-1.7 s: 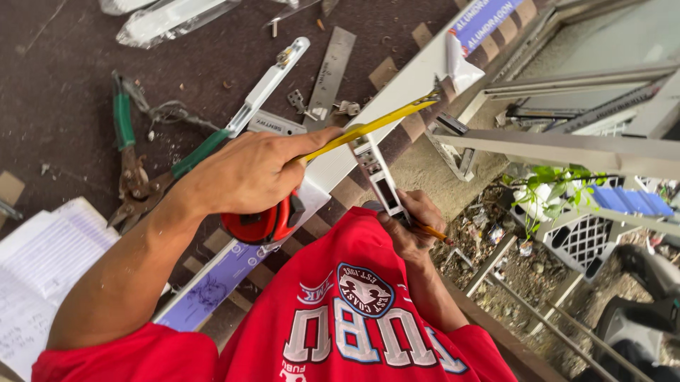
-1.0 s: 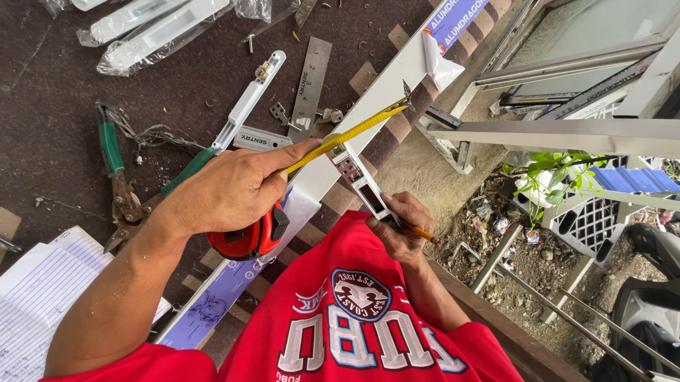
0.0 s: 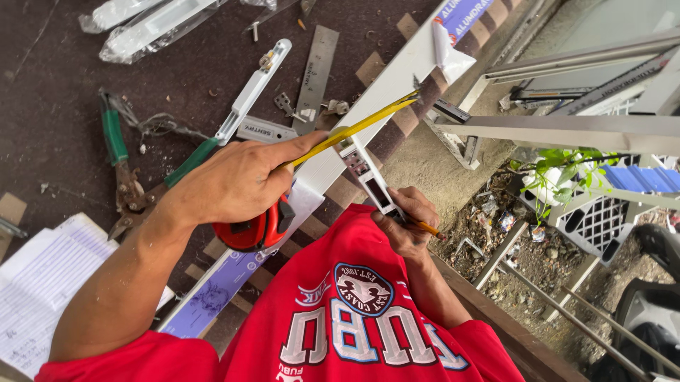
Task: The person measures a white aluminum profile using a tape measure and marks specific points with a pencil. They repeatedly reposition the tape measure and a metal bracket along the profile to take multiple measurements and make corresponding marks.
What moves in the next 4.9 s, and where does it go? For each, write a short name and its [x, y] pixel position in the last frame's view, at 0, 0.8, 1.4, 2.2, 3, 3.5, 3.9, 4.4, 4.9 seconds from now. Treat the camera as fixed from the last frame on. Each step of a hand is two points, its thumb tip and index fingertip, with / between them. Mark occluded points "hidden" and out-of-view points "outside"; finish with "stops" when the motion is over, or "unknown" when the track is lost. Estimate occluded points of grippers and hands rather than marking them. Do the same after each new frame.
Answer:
red tape measure with yellow blade: [255, 227] [257, 225] [257, 225] [246, 226] [199, 194] [308, 114] [321, 107] [339, 112] [339, 119]
orange pencil: [425, 227] [426, 223] [425, 224] [415, 228] [272, 118] [426, 190] [378, 207] [427, 235] [457, 204]
white window latch with metal bracket: [368, 176] [372, 173] [370, 175] [358, 180] [269, 96] [282, 137] stops
left hand: [286, 173]/[322, 126] [281, 169]/[320, 127] [278, 170]/[319, 131] [279, 177]/[312, 131] [217, 138]/[224, 138] [353, 91]/[349, 97] [366, 91]/[358, 98] [386, 115]/[380, 122] [388, 125]/[388, 129]
right hand: [373, 216]/[388, 192] [380, 215]/[396, 191] [377, 215]/[394, 192] [368, 217]/[383, 194] [276, 131]/[282, 106] [417, 177]/[424, 156] [380, 195]/[388, 155] [408, 218]/[407, 218] [430, 187]/[436, 182]

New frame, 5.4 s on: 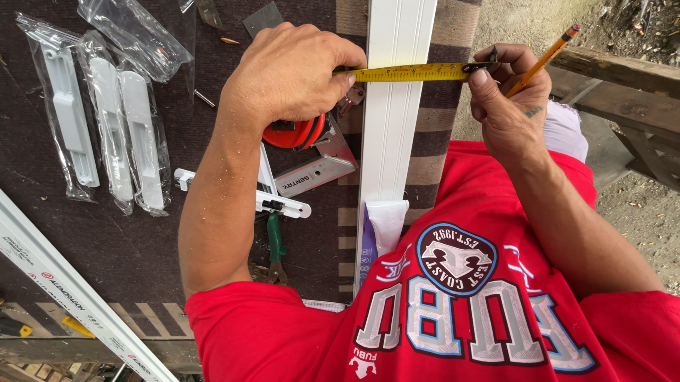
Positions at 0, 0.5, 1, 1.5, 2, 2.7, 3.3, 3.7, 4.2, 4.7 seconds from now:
red tape measure with yellow blade: [294, 131] [299, 129] [300, 124] [302, 119] [305, 121] [310, 123] stops
orange pencil: [542, 63] [543, 60] [537, 59] [535, 58] [546, 74] [485, 109] [472, 104] [467, 103] stops
right hand: [476, 74]/[484, 59] [481, 69]/[488, 61] [483, 65]/[491, 60] [483, 61]/[489, 54] [526, 62]/[504, 69] [452, 100]/[452, 92] [435, 98]/[442, 84] [433, 96]/[438, 83] stops

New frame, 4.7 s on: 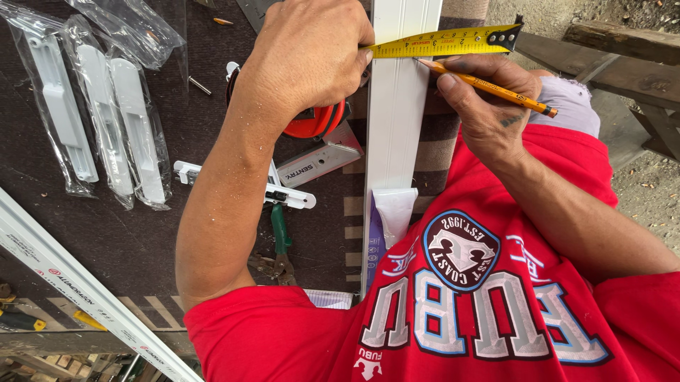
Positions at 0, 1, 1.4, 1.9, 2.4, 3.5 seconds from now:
orange pencil: [487, 86] [487, 87] [489, 93] [481, 90] [474, 87] [470, 89]

